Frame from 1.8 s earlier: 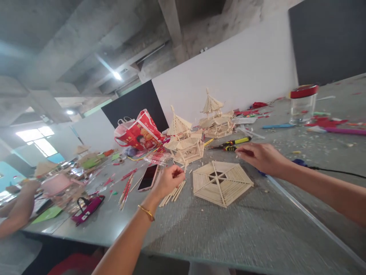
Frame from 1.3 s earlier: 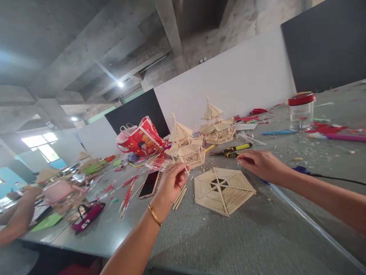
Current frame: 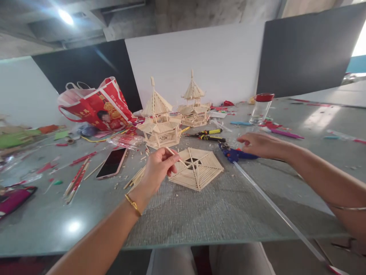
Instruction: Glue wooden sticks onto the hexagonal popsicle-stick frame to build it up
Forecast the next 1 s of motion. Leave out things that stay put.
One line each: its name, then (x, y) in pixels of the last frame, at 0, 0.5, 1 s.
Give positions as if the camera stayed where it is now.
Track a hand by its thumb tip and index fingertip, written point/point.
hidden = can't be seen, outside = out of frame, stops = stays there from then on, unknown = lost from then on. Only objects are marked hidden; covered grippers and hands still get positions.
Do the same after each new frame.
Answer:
blue hot glue gun: (238, 155) (236, 155) (256, 142)

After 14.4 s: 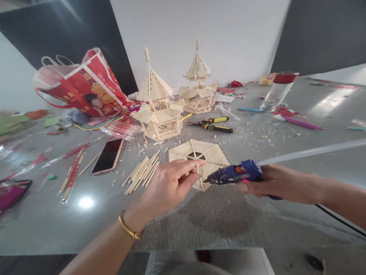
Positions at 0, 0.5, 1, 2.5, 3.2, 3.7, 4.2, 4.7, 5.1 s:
blue hot glue gun: (238, 173) (237, 172) (236, 171) (222, 158) (227, 161) (243, 153) (255, 146) (264, 141) (267, 148)
left hand: (198, 175)/(205, 163) (198, 175)/(205, 163) (198, 175)/(205, 163) (199, 176)/(206, 166) (200, 176)/(206, 164) (200, 176)/(207, 165) (200, 177)/(208, 165) (200, 176)/(207, 164) (194, 170)/(198, 163)
right hand: (237, 191)/(256, 192) (235, 188)/(254, 189) (234, 187)/(248, 188) (225, 171)/(240, 169) (227, 175)/(244, 173) unknown

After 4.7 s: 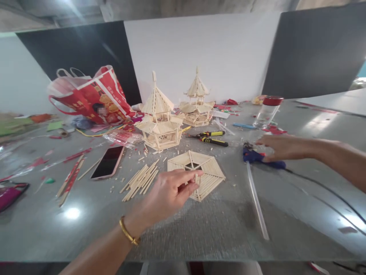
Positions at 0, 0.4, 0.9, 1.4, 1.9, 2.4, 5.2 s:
left hand: (196, 185)/(203, 173) (191, 179)/(194, 172) (195, 180)/(194, 182) (196, 182)/(195, 185) (196, 183)/(196, 186) (195, 184)/(197, 188) (202, 187)/(200, 189)
right hand: (256, 150)/(252, 149) (207, 177)/(197, 166) (208, 181)/(196, 168) (208, 183)/(194, 167) (206, 182)/(192, 168) (206, 183)/(191, 172) unknown

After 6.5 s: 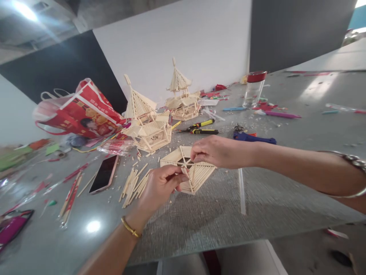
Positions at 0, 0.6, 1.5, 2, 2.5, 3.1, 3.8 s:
thin wooden stick: (188, 162) (184, 165) (185, 171) (185, 174) stops
right hand: (194, 158)/(194, 164) (190, 162)/(189, 168) (189, 171)/(182, 178) (190, 175)/(182, 179) (190, 176)/(183, 181) (187, 179)/(184, 183) (188, 178)/(189, 184)

